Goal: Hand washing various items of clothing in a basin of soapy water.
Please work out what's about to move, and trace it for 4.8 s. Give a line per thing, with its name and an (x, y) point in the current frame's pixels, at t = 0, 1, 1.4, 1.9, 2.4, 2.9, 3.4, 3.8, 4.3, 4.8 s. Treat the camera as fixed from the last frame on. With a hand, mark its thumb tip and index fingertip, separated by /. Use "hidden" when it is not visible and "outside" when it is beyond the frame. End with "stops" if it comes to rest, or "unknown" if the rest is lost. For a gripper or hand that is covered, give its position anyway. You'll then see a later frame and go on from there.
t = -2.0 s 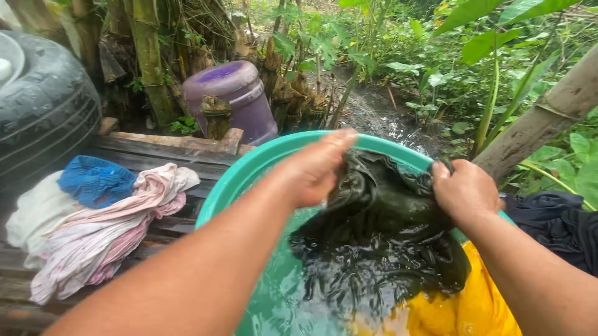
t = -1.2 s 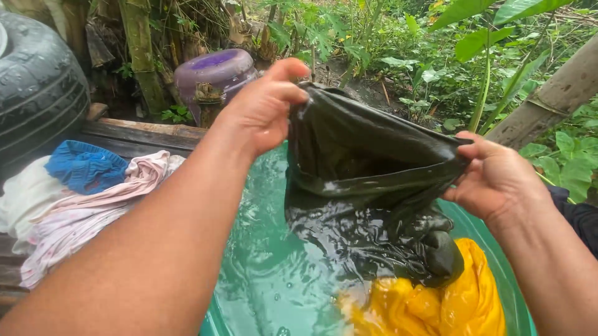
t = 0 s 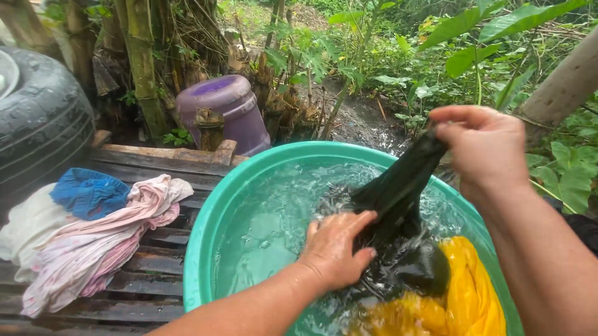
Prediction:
dark olive green garment: (397, 224) (362, 192) (342, 250) (347, 258) (372, 171) (353, 264) (378, 205) (351, 273) (402, 166) (395, 168)
left hand: (367, 253)/(365, 212) (360, 67)/(333, 79) (292, 241)/(282, 227) (295, 233)/(284, 219) (332, 55)/(338, 51) (324, 257)/(335, 236) (428, 81)/(434, 80) (356, 206)/(349, 171) (382, 247)/(322, 175) (420, 105)/(409, 104)
right hand: (441, 124)/(438, 107) (547, 66)/(538, 73) (384, 273)/(396, 265) (418, 254)/(419, 251) (533, 93)/(511, 94) (375, 269)/(371, 261) (426, 114)/(421, 111) (360, 225)/(368, 226) outside (517, 154)/(515, 158)

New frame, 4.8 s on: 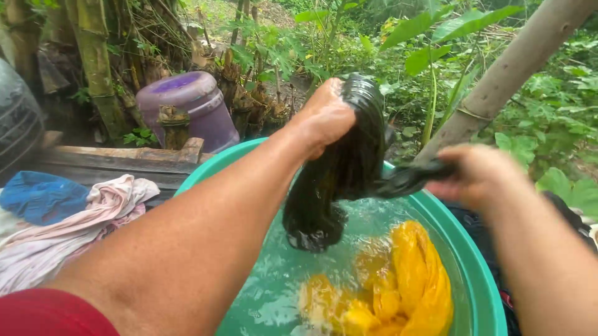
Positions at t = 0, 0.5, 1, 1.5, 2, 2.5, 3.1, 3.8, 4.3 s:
dark olive green garment: (350, 163) (316, 221) (339, 151) (325, 208) (332, 225) (323, 197) (310, 237) (334, 162) (302, 126)
left hand: (364, 109)/(357, 107) (314, 219)/(327, 186) (395, 79)/(408, 39) (307, 91)/(342, 114) (346, 138)/(324, 128) (301, 72)/(338, 81) (326, 140)/(326, 133) (361, 185)/(344, 135) (340, 140)/(336, 128)
right hand: (451, 148)/(451, 152) (350, 224)/(370, 185) (332, 135)/(332, 116) (352, 141)/(310, 155) (306, 195)/(309, 196) (367, 133)/(306, 166) (288, 181)/(293, 189) (357, 115)/(342, 122) (371, 159)/(337, 189)

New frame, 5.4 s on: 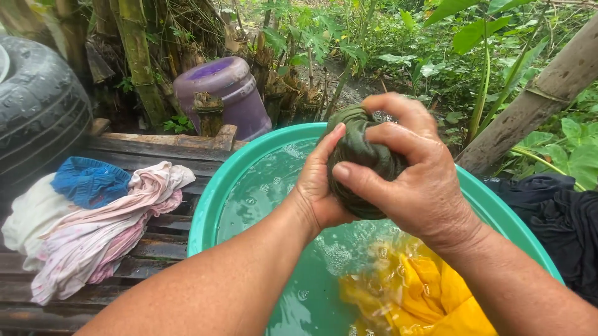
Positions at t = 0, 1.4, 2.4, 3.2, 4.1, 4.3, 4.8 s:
dark olive green garment: (360, 157) (251, 98) (78, 204) stops
yellow garment: (420, 294) (420, 294) (420, 294) (417, 226) (369, 225) stops
teal plastic basin: (369, 252) (369, 252) (369, 252) (369, 252) (369, 252) (369, 252) (350, 240)
left hand: (340, 124)/(380, 138) (275, 69)/(248, 43) (269, 170)/(264, 138) (421, 141)/(431, 152) (325, 164)/(325, 154) (289, 179)/(289, 166) (234, 165)/(224, 159)
right hand: (344, 178)/(365, 148) (266, 109)/(276, 90) (334, 243)/(337, 215) (452, 163)/(452, 164) (460, 183)/(453, 178) (455, 233)/(454, 203) (498, 264)/(500, 220)

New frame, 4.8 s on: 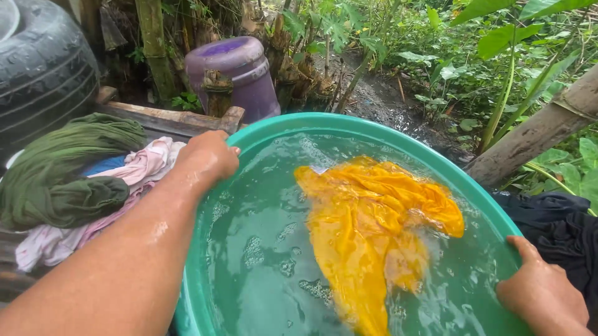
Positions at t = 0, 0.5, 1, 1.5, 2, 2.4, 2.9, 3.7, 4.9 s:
yellow garment: (369, 229) (369, 229) (359, 226) (343, 245) (359, 237) (348, 243) (397, 183) (367, 229) (349, 207)
teal plastic basin: (355, 247) (320, 253) (340, 274) stops
left hand: (235, 152)/(224, 145) (229, 144)/(227, 126) (333, 223)/(342, 201) (308, 221)/(300, 204) (320, 178)/(333, 175) (315, 247)/(330, 198) (382, 71)/(371, 83) (339, 242)/(344, 185) (307, 123)/(337, 138)
right hand: (510, 286)/(517, 238) (486, 304)/(501, 269) (381, 272)/(381, 229) (333, 207)/(328, 202) (420, 231)/(419, 199) (402, 265)/(385, 229) (559, 68)/(544, 36) (437, 68)/(430, 74) (472, 149)/(458, 147)

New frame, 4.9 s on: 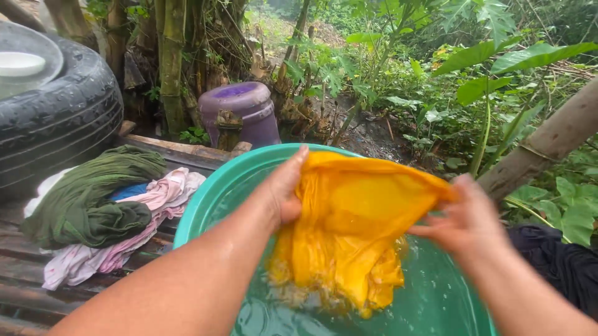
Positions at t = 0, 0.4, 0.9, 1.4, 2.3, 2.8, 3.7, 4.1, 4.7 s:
yellow garment: (350, 224) (342, 250) (358, 244) (345, 263) (356, 281) (394, 167) (351, 261) (383, 185) (399, 175)
left hand: (315, 150)/(340, 164) (333, 168)/(341, 180) (331, 238)/(322, 201) (342, 201)/(339, 209) (330, 240)/(328, 181) (372, 242)/(336, 175) (333, 251)/(342, 229) (421, 106)/(433, 90) (343, 179)/(366, 179)
right hand: (453, 174)/(442, 173) (375, 203)/(385, 195) (406, 137)/(407, 138) (386, 196)/(387, 194) (358, 219)/(370, 217) (586, 46)/(568, 47) (357, 283)/(358, 251) (349, 245)/(376, 203) (441, 136)/(427, 129)

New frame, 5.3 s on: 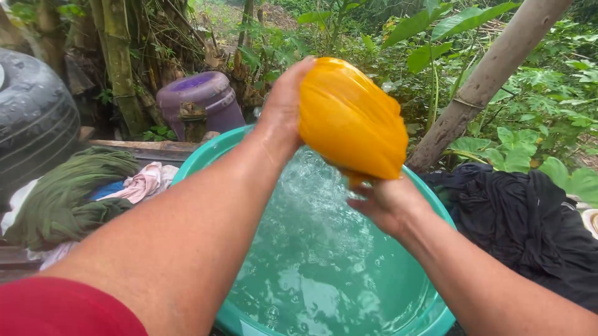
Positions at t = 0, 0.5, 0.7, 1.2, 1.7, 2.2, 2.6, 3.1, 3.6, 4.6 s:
yellow garment: (353, 119) (360, 141) (366, 137) (359, 119) (348, 140) (307, 171) (345, 199) (358, 236) (284, 164) (27, 175)
left hand: (312, 61)/(330, 65) (365, 83)/(366, 63) (323, 98)/(332, 103) (309, 95)/(365, 108) (318, 104)/(326, 106) (335, 111)/(335, 126) (383, 185)/(374, 183) (384, 216)/(378, 209) (265, 153)/(253, 138) (10, 165)/outside
right hand: (361, 156)/(351, 153) (391, 131)/(352, 130) (407, 90)/(391, 93) (389, 55)/(372, 63) (380, 106)/(366, 100) (274, 215)/(274, 204) (296, 256)/(299, 246) (303, 267)/(281, 250) (314, 121)/(306, 136) (84, 237)/(87, 202)

